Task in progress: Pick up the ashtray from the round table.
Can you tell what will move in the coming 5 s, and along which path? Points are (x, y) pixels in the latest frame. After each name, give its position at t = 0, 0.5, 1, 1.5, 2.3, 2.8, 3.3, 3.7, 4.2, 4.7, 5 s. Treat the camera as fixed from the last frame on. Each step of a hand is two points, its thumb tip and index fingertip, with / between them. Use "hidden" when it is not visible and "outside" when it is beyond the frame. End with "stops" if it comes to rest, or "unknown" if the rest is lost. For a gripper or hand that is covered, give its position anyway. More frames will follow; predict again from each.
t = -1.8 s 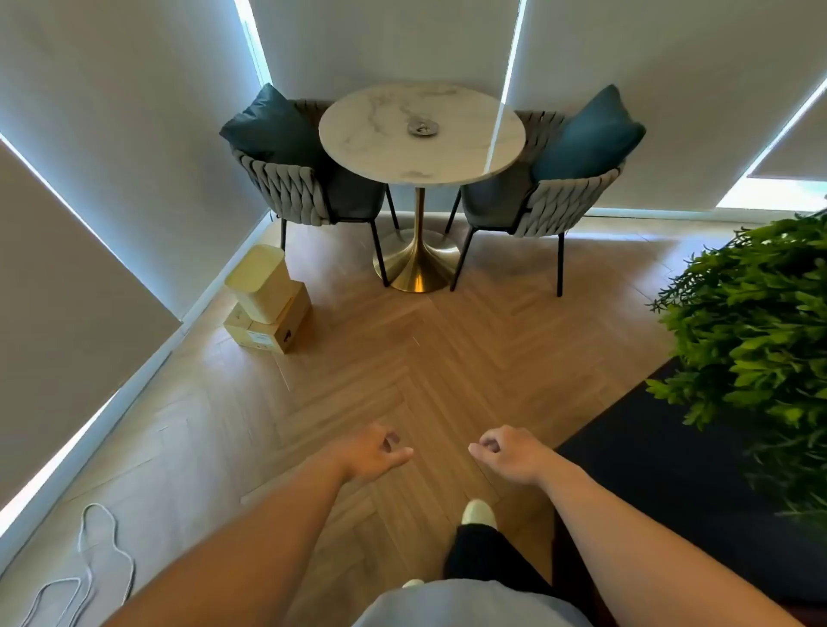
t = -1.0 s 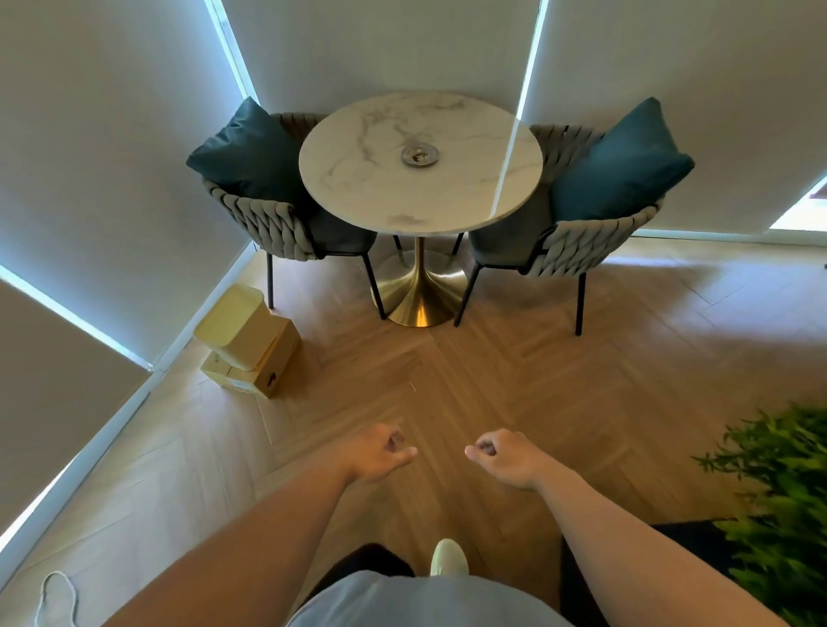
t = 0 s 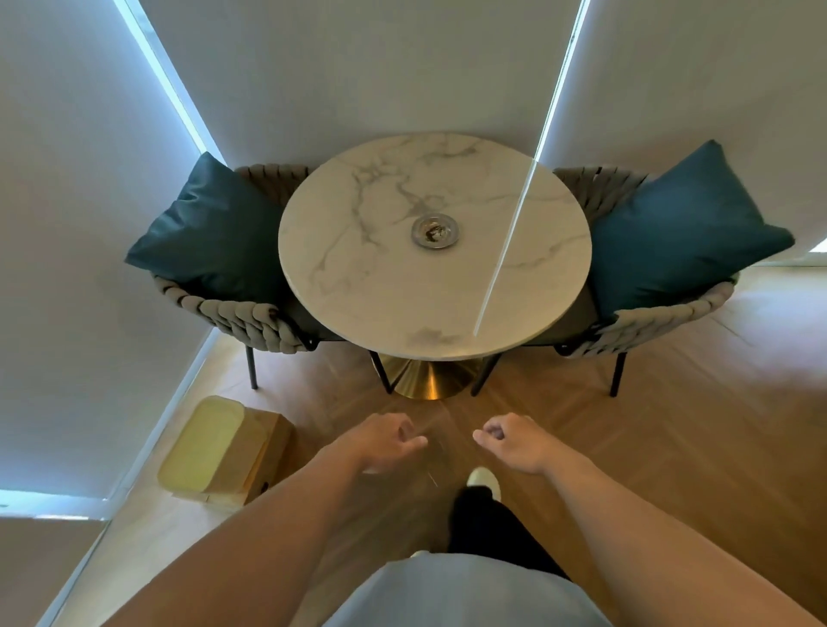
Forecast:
round metal ashtray: (435, 231) (435, 231) (435, 231) (435, 231) (435, 231) (435, 231) (435, 232) (433, 231) (427, 226) (422, 239) (416, 253)
left hand: (425, 441)/(414, 432) (436, 341)/(423, 345) (443, 295)/(430, 301) (408, 260)/(399, 266) (409, 244)/(396, 228) (426, 249)/(411, 221) (431, 249)/(417, 224) (431, 245)/(414, 223) (421, 242)/(407, 216) (415, 259)/(399, 229) (410, 273)/(394, 243)
right hand: (473, 431)/(483, 429) (470, 335)/(477, 340) (469, 287)/(478, 296) (446, 255)/(456, 266) (451, 240)/(461, 232) (447, 247)/(453, 220) (443, 250)/(451, 216) (439, 249)/(448, 216) (434, 246)/(444, 209) (431, 261)/(439, 218) (425, 275)/(432, 232)

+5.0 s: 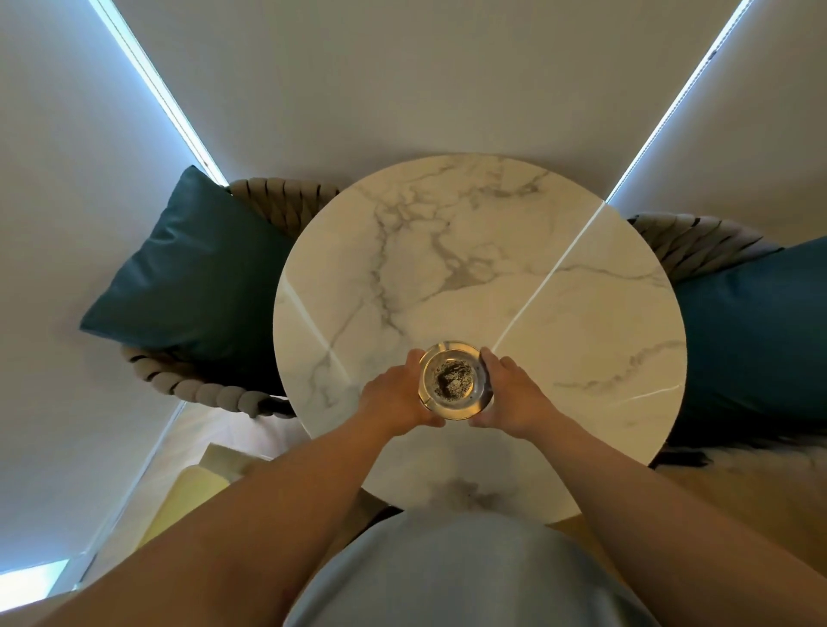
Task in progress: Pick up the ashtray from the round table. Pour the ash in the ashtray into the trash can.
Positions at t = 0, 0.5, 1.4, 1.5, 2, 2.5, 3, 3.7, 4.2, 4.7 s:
round metal ashtray: (455, 380) (427, 408) (352, 553) (321, 570) outside outside (114, 592) (173, 531) (174, 527) (179, 518)
left hand: (446, 423)/(426, 364) (420, 455)/(398, 389) (369, 623)/(310, 555) outside/(275, 576) outside outside outside/(69, 609) (184, 560)/(140, 540) (185, 554)/(141, 535) (195, 568)/(127, 551)
right hand: (465, 425)/(479, 349) (437, 453)/(451, 378) (389, 530)/(366, 497) (358, 544)/(343, 519) (169, 617)/(173, 605) outside/(100, 621) (142, 565)/(143, 557) (194, 515)/(193, 512) (195, 512)/(195, 509) (196, 504)/(193, 501)

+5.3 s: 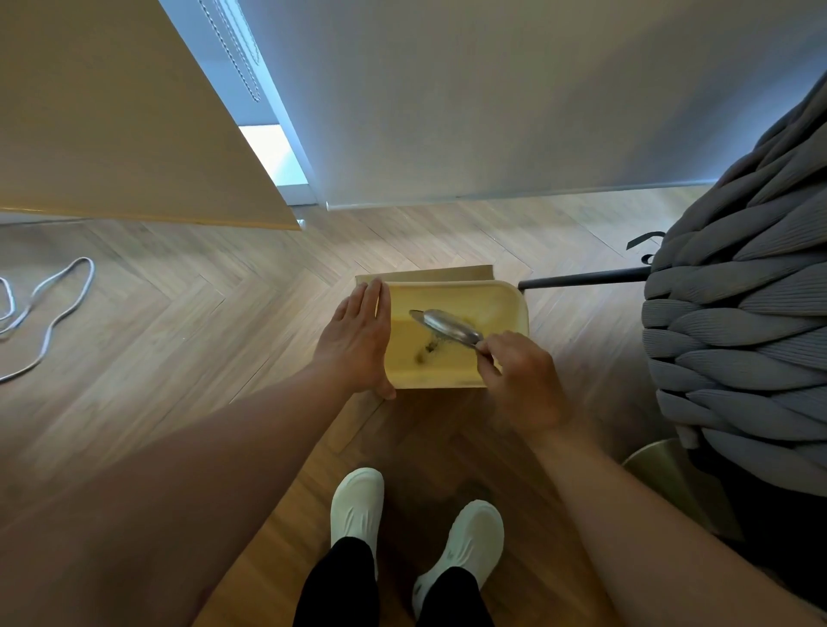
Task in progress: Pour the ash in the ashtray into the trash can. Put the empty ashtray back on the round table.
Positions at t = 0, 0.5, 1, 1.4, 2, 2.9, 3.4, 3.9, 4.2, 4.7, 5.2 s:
round metal ashtray: (450, 328) (452, 336) (454, 338) (458, 336) (481, 315) (467, 329) (459, 336) (463, 332) (460, 332) (494, 309) (650, 439)
left hand: (402, 395)/(384, 279) (403, 395)/(385, 278) (403, 397)/(385, 279) (403, 399)/(386, 279) (411, 391)/(393, 280) (429, 383)/(423, 298) (437, 380)/(427, 302) (442, 378)/(434, 294) (435, 382)/(429, 288) (452, 400)/(439, 246) outside/(461, 228)
right hand: (480, 353)/(480, 353) (482, 365)/(481, 354) (486, 364)/(483, 357) (491, 364)/(488, 353) (510, 342)/(507, 337) (496, 353)/(502, 345) (491, 362)/(502, 308) (487, 371)/(493, 317) (488, 375)/(492, 309) (541, 383)/(543, 282) unknown

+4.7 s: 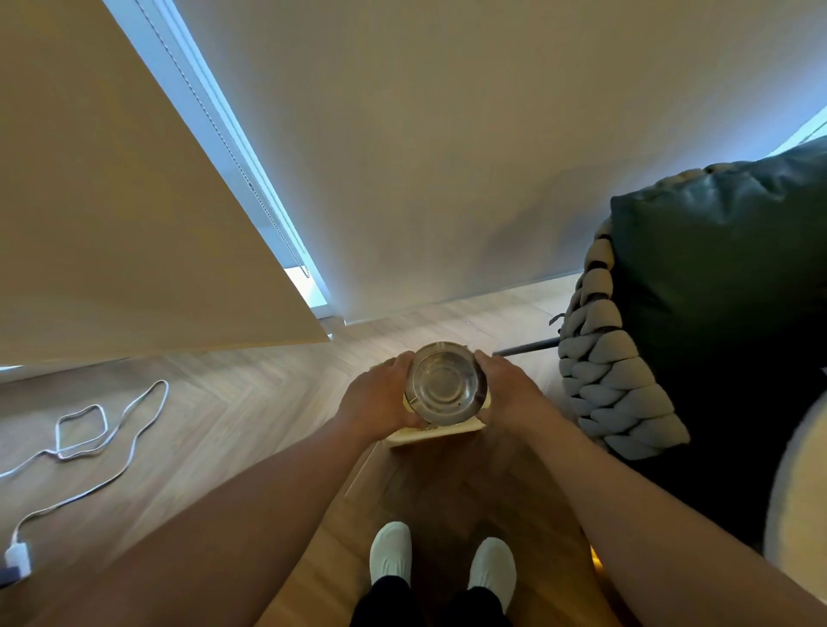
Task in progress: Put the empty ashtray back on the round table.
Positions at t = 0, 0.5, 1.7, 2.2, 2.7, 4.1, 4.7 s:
round metal ashtray: (446, 383) (454, 407) (527, 597) outside outside outside outside
left hand: (432, 424)/(419, 359) (435, 470)/(416, 371) outside/(496, 529) outside outside outside outside
right hand: (472, 413)/(465, 368) (486, 444)/(487, 398) outside/(566, 588) outside outside outside outside

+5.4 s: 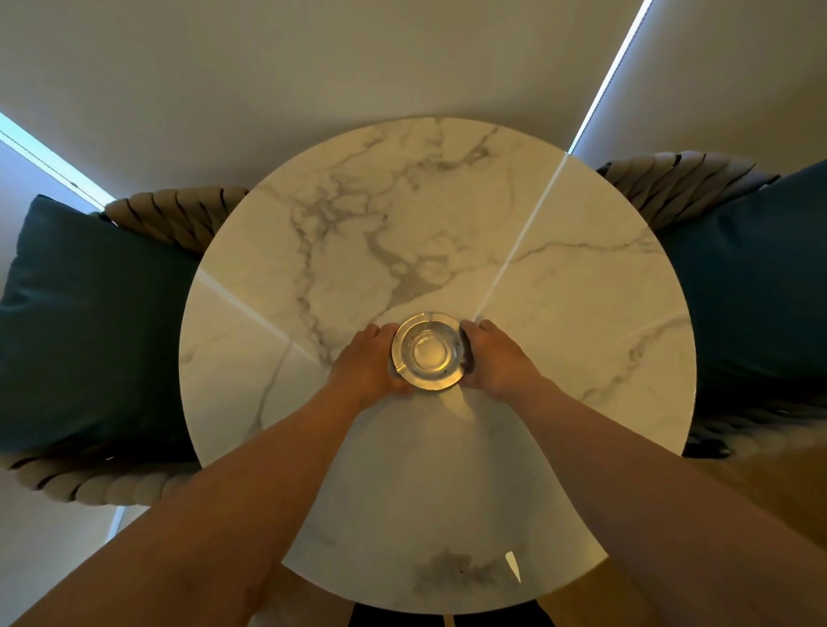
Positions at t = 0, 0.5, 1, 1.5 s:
left hand: (416, 397)/(403, 335) (421, 396)/(405, 328) (417, 384)/(400, 317) (420, 392)/(402, 329)
right hand: (458, 380)/(461, 340) (458, 391)/(458, 323) (455, 379)/(457, 314) (454, 386)/(458, 325)

